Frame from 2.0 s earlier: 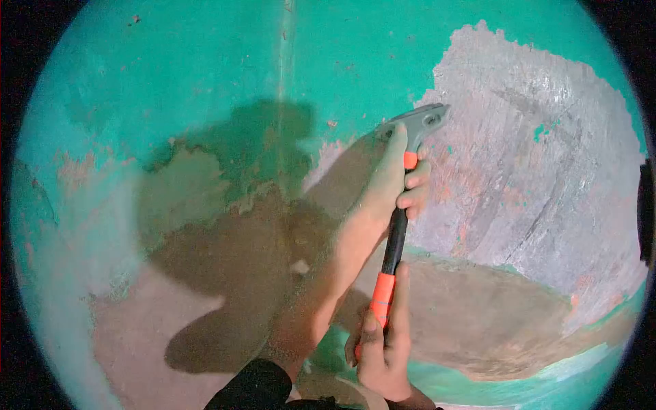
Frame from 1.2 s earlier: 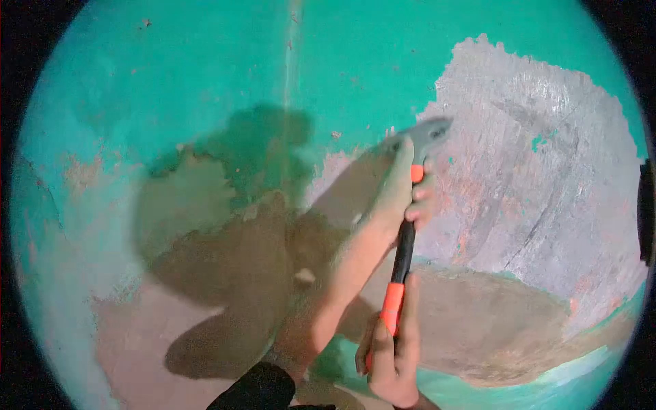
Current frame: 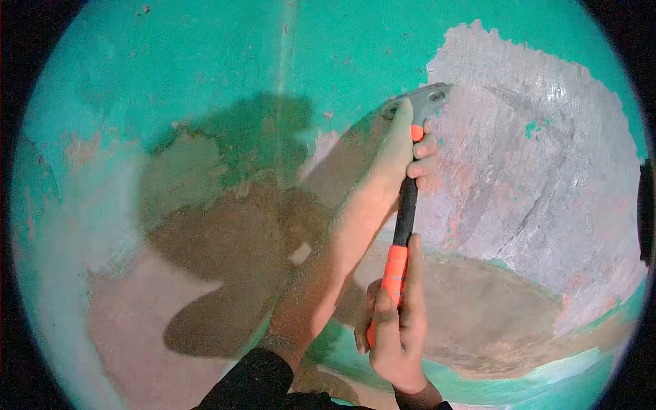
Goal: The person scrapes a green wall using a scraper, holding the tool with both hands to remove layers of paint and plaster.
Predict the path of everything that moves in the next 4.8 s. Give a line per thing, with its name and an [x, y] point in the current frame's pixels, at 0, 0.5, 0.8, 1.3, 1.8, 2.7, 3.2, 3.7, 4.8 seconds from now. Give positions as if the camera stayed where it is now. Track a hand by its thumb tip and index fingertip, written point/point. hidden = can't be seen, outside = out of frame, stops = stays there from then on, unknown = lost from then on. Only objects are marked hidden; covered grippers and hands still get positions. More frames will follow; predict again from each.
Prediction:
paint scraper with orange and black handle: [408, 195] [417, 211] [426, 206] [419, 207] [400, 193] [426, 181] [430, 173] [430, 196] [445, 196]
left hand: [408, 120]/[428, 153] [415, 115]/[436, 147] [414, 113]/[435, 145] [408, 113]/[430, 143] [392, 100]/[417, 133] [416, 87]/[441, 115] [420, 82]/[442, 108] [426, 99]/[446, 134] [443, 101]/[463, 133]
right hand: [386, 293]/[414, 243] [399, 299]/[423, 249] [410, 301]/[432, 248] [408, 305]/[426, 258] [380, 295]/[409, 247] [404, 288]/[435, 236] [411, 288]/[440, 230] [406, 290]/[433, 239] [421, 294]/[450, 243]

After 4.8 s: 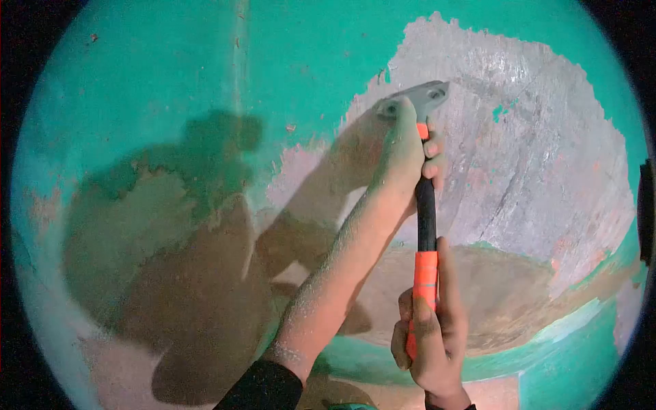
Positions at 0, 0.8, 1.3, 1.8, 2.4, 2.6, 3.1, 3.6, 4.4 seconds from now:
paint scraper with orange and black handle: [426, 196] [430, 176] [422, 155] [399, 207] [375, 222] [373, 226] stops
left hand: [410, 99]/[434, 129] [403, 71]/[429, 99] [396, 64]/[420, 91] [379, 107]/[409, 139] [355, 127]/[386, 158] [353, 131]/[384, 161] stops
right hand: [422, 298]/[439, 241] [429, 284]/[443, 230] [427, 266]/[439, 209] [395, 302]/[412, 252] [367, 314]/[392, 277] [365, 320]/[389, 279] [366, 325]/[389, 279] [367, 324]/[391, 280] [365, 323]/[384, 280]

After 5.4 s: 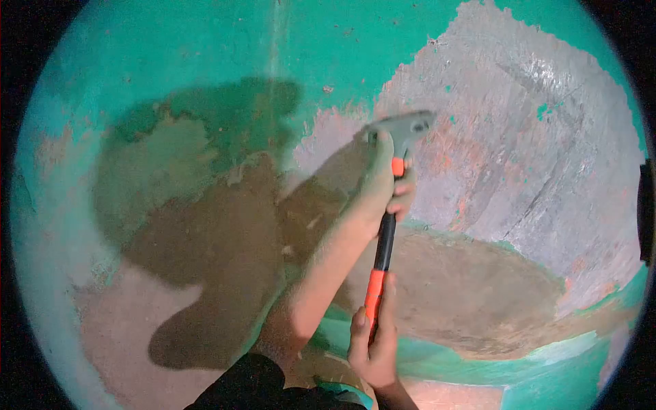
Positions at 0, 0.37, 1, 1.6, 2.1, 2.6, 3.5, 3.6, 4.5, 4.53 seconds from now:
paint scraper with orange and black handle: [387, 227] [385, 227] [385, 225] [377, 221] [366, 225] [370, 223] [370, 215] [371, 214] [374, 221] [372, 228]
left hand: [381, 126]/[409, 163] [380, 125]/[406, 162] [381, 127]/[406, 164] [380, 121]/[400, 159] [375, 128]/[394, 171] [375, 124]/[396, 166] [371, 113]/[396, 158] [371, 117]/[396, 161] [356, 131]/[385, 166] [355, 144]/[381, 175]
right hand: [360, 317]/[389, 277] [361, 313]/[393, 269] [359, 323]/[390, 277] [350, 312]/[379, 269] [329, 307]/[364, 269] [335, 310]/[368, 268] [341, 308]/[371, 263] [343, 308]/[374, 265] [363, 300]/[383, 266] [364, 303]/[382, 272]

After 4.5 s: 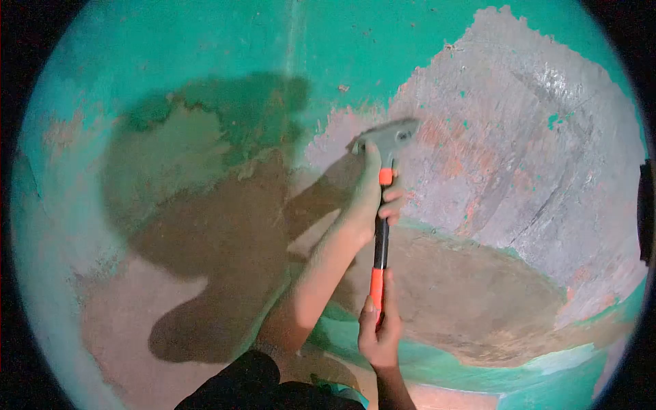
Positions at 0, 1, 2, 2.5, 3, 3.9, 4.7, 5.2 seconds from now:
paint scraper with orange and black handle: [381, 230] [366, 249] [335, 241] [324, 233] [333, 237] [351, 219] [361, 200] [382, 212]
left hand: [369, 144]/[393, 176] [363, 209]/[356, 205] [313, 184]/[341, 205] [305, 171]/[332, 193] [327, 171]/[347, 202] [353, 137]/[368, 177] [353, 117]/[379, 150] [375, 133]/[397, 168]
right hand: [369, 304]/[389, 273] [373, 300]/[376, 275] [338, 298]/[352, 270] [327, 290]/[340, 262] [320, 295]/[338, 267] [333, 285]/[353, 253] [355, 270]/[370, 234] [374, 286]/[387, 253]

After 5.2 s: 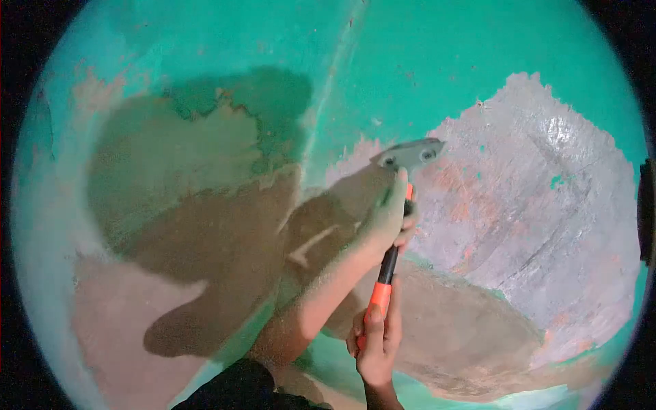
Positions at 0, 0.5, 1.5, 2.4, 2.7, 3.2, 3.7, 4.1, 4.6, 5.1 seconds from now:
paint scraper with orange and black handle: [395, 244] [397, 249] [389, 246] [384, 243] [384, 242] [396, 221] [416, 237] [458, 231] [466, 226] [472, 222]
left hand: [401, 171]/[414, 206] [411, 175]/[423, 210] [389, 166]/[409, 201] [385, 154]/[411, 188] [390, 154]/[415, 187] [396, 138]/[421, 172] [408, 149]/[434, 186] [442, 136]/[470, 175] [462, 126]/[484, 168] [470, 122]/[488, 159]
right hand: [378, 310]/[391, 282] [372, 320]/[397, 287] [367, 314]/[388, 286] [357, 309]/[382, 278] [360, 307]/[383, 275] [371, 296]/[392, 264] [397, 312]/[414, 280] [448, 310]/[458, 279] [446, 303]/[464, 269] [453, 310]/[473, 265]

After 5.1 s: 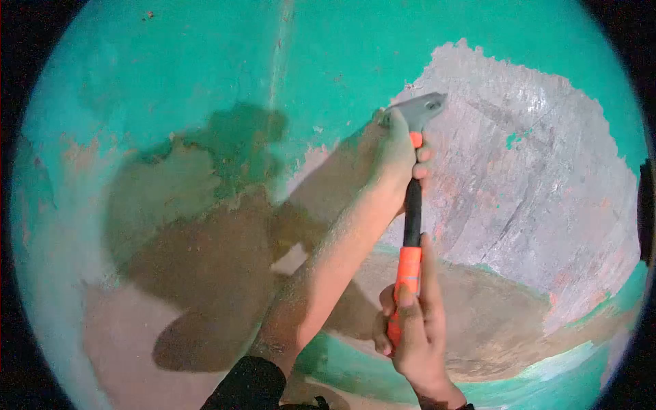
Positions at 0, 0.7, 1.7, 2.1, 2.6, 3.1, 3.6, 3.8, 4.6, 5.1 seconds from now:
paint scraper with orange and black handle: [413, 200] [422, 191] [404, 174] [401, 190] [409, 158] [398, 185] [406, 137] [400, 167] [414, 176] [434, 153]
right hand: [404, 288]/[424, 241] [405, 286]/[426, 231] [375, 269]/[407, 224] [376, 277]/[405, 229] [384, 256]/[414, 206] [373, 274]/[397, 226] [387, 228]/[412, 179] [371, 261]/[401, 209] [389, 271]/[418, 223] [423, 251]/[440, 198]

